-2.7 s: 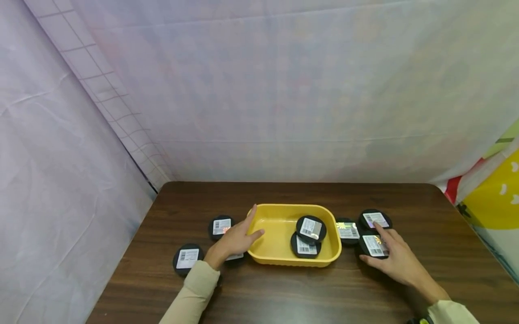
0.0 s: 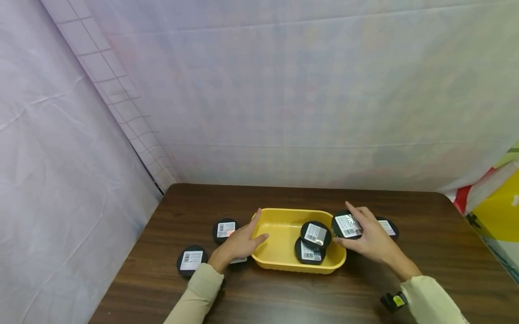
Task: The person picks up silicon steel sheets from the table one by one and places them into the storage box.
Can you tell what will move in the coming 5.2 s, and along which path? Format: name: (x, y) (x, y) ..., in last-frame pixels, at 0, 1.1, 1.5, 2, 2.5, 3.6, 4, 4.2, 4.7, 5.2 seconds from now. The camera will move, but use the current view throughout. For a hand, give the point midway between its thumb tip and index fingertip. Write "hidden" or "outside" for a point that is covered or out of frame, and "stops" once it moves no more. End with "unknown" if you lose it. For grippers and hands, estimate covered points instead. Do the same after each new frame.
black round disc with barcode label: (347, 226) (335, 221) (330, 223) (324, 232) (322, 238) (323, 243) stops
right hand: (345, 218) (333, 214) (329, 216) (322, 226) (320, 233) (318, 237) (318, 237) (319, 238) (320, 237) (323, 234)

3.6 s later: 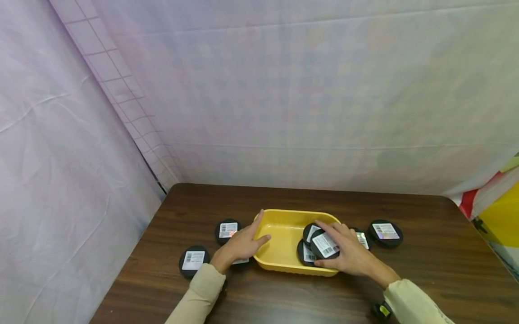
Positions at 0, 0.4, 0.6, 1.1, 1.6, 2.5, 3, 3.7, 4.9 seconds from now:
right hand: (320, 239) (320, 239) (321, 240) (322, 239) (325, 236) (342, 227) (358, 225) (382, 221) (389, 224)

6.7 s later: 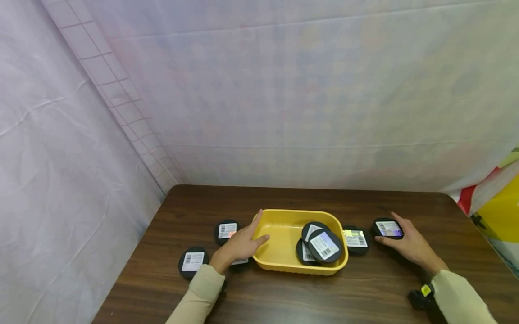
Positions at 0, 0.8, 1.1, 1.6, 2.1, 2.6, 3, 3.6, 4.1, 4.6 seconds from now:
black round disc with barcode label: (388, 229) (390, 227) (389, 226) (389, 225) (387, 223) (385, 221) (379, 220) (372, 219) (364, 217) (354, 217)
right hand: (388, 223) (388, 221) (388, 220) (387, 219) (385, 217) (383, 215) (378, 213) (370, 213) (363, 212) (352, 213)

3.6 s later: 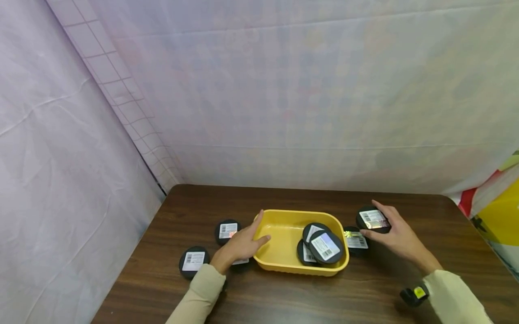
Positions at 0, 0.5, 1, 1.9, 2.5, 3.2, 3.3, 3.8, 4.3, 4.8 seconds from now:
black round disc with barcode label: (373, 220) (365, 218) (356, 218) (345, 219) (340, 220) (330, 222) (328, 223) (319, 229) (312, 237) (308, 241)
right hand: (371, 214) (364, 213) (353, 214) (342, 214) (338, 215) (328, 218) (327, 218) (318, 224) (310, 232) (306, 238)

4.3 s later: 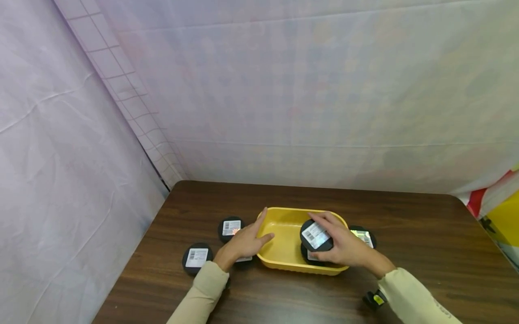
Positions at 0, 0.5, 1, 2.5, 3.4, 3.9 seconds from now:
black round disc with barcode label: (316, 236) (312, 240) (310, 242) (285, 249) stops
right hand: (314, 231) (310, 237) (307, 239) (301, 242) (312, 234) (323, 228)

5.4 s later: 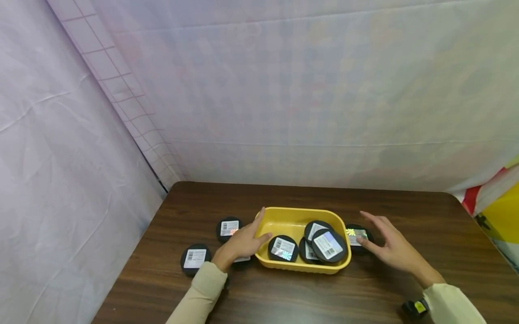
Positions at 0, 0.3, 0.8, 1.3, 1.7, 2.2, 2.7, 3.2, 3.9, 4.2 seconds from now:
black round disc with barcode label: (358, 238) (358, 238) (358, 238) (359, 237) (359, 237) (360, 235) (364, 232) (368, 229) (368, 227) (365, 225)
right hand: (364, 224) (365, 230) (360, 233) (356, 232) (356, 231) (358, 231) (362, 227) (365, 223) (364, 220) (362, 219)

